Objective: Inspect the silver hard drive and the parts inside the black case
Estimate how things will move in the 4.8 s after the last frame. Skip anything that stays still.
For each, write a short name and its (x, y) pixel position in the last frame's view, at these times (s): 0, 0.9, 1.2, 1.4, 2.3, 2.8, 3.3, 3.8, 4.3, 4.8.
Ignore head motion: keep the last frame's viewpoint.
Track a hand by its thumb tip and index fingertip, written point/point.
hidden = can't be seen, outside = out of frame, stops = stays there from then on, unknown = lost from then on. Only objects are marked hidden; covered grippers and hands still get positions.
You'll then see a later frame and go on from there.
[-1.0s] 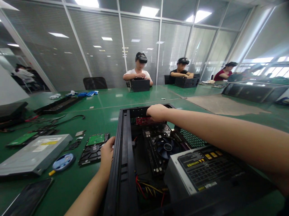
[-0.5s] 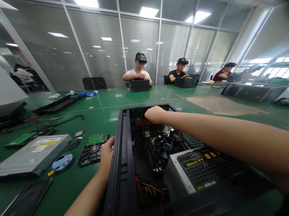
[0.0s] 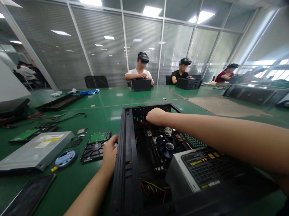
black computer case: (176, 163) (172, 160) (162, 155) (166, 156) (137, 108) (140, 108) stops
left hand: (122, 143)/(123, 144) (121, 143)/(122, 143) (119, 142)/(123, 144) (119, 142)/(122, 143) (114, 141)/(115, 138) (109, 142)/(102, 138) (109, 143)/(94, 143) (110, 142)/(96, 142) (116, 141)/(106, 136) (108, 146)/(103, 139)
right hand: (152, 121)/(152, 121) (153, 130)/(153, 125) unknown

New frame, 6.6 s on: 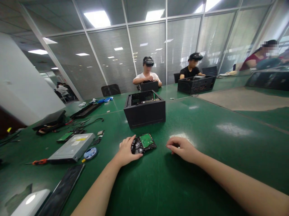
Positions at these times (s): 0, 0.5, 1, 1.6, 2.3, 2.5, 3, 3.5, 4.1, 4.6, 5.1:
hard drive with green circuit board: (144, 144) (144, 142) (144, 142) (145, 142) (145, 142) (145, 142) (145, 143) (144, 142) (121, 140) (117, 139) (112, 142)
left hand: (141, 154)/(136, 136) (141, 153)/(139, 132) (141, 153)/(140, 139) (141, 153)/(142, 140) (141, 153)/(142, 140) (141, 153)/(142, 139) (142, 153)/(141, 139) (142, 152)/(137, 137) (126, 140)/(117, 137) (124, 141)/(121, 135) (125, 140)/(121, 136)
right hand: (169, 147)/(169, 149) (168, 147)/(169, 149) (169, 147)/(169, 149) (168, 147)/(169, 150) (168, 148)/(169, 150) (168, 148)/(169, 150) (168, 148)/(169, 150) (168, 149)/(169, 150) (168, 149)/(169, 151) (168, 149)/(169, 151) (166, 142)/(163, 136)

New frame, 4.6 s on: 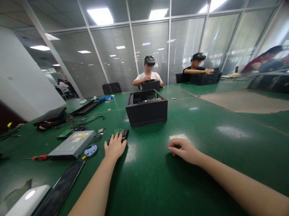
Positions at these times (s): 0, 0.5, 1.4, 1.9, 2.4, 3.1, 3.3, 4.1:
black computer case: (147, 109) (147, 109) (146, 110) (156, 128) (176, 154) (176, 150) stops
red expansion card: hidden hidden hidden (145, 111) (145, 111) (158, 124) (157, 128) (157, 128)
left hand: (125, 140)/(122, 133) (125, 139)/(121, 135) (124, 138)/(124, 135) (123, 137)/(123, 133) (127, 137)/(126, 134) (127, 138)/(127, 135) stops
right hand: (169, 149)/(171, 151) (168, 141)/(165, 135) (147, 109)/(152, 104) (166, 132)/(170, 122) (230, 192)/(211, 151) (163, 130)/(158, 120) (167, 134)/(161, 124) (170, 132)/(162, 127)

